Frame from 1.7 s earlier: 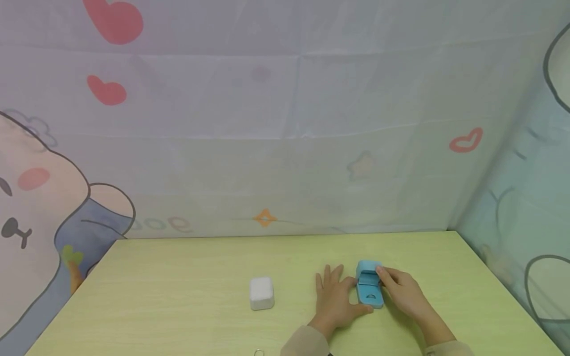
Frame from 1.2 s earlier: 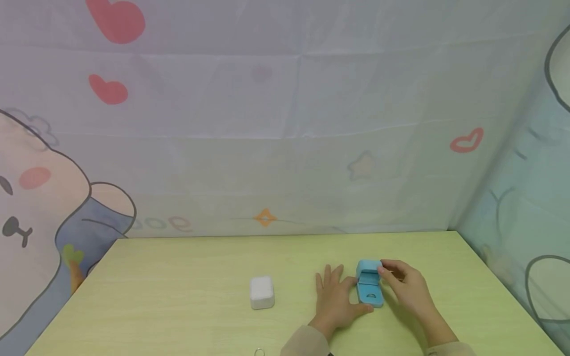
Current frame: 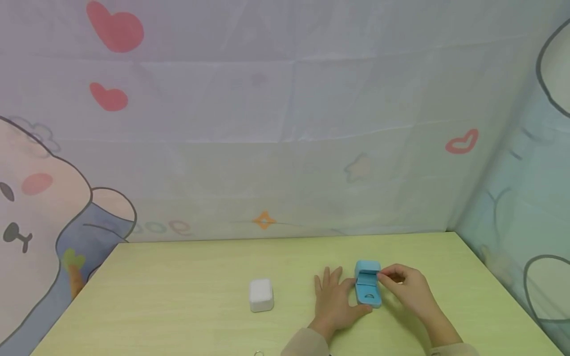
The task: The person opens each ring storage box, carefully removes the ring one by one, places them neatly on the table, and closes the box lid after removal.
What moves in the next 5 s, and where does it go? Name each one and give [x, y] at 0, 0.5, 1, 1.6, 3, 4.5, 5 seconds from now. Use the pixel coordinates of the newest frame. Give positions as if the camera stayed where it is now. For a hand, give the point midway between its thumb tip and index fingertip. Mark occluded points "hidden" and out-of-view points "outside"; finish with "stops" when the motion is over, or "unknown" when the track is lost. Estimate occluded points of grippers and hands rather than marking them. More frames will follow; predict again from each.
right hand: [369, 268] [366, 275] [364, 281] [362, 286] stops

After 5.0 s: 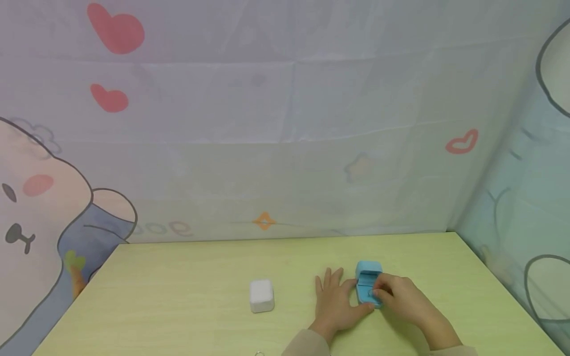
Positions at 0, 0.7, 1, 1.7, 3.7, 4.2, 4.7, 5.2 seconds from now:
thin silver ring: [372, 293] [371, 293] [371, 294] [371, 294] [371, 299] [371, 301] [372, 304] [371, 306]
right hand: [365, 287] [364, 286] [364, 287] [364, 287] [365, 295] stops

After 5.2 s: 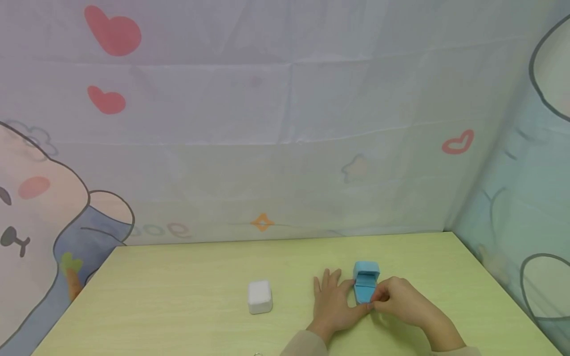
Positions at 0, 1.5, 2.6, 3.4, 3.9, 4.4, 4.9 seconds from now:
thin silver ring: [370, 307] [371, 312] [371, 316] [374, 320] [379, 326] [383, 335] [386, 340]
right hand: [364, 299] [363, 304] [365, 308] [370, 312] [372, 318] [377, 325] [380, 331]

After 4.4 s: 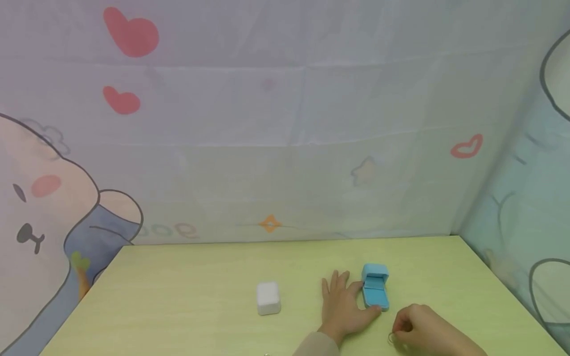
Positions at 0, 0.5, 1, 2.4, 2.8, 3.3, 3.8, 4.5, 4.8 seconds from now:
thin silver ring: [392, 337] [395, 343] [396, 349] [397, 351] [397, 352] [397, 352] hidden hidden hidden
right hand: [386, 328] [389, 333] [388, 336] [389, 339] [389, 339] [390, 339] [386, 337] [380, 323] [379, 314]

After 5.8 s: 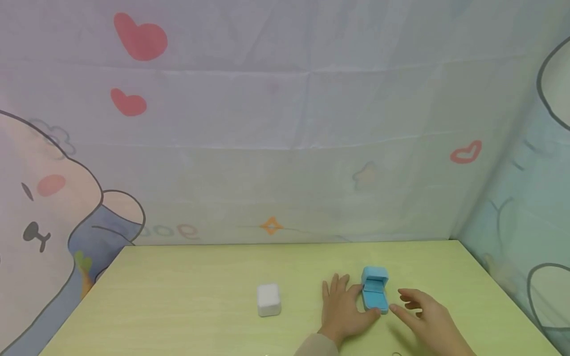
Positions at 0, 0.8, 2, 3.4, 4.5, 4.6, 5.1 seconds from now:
right hand: [384, 290] [390, 269] [383, 262] [371, 263] stops

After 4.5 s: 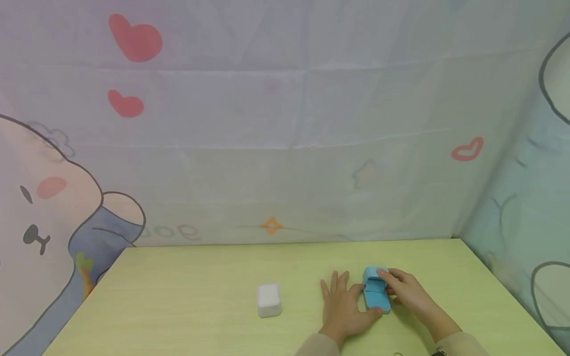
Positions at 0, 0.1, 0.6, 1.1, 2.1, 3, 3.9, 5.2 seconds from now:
right hand: [372, 265] [372, 265] [372, 267] [370, 269] [370, 271] [371, 274] [374, 275] [374, 279]

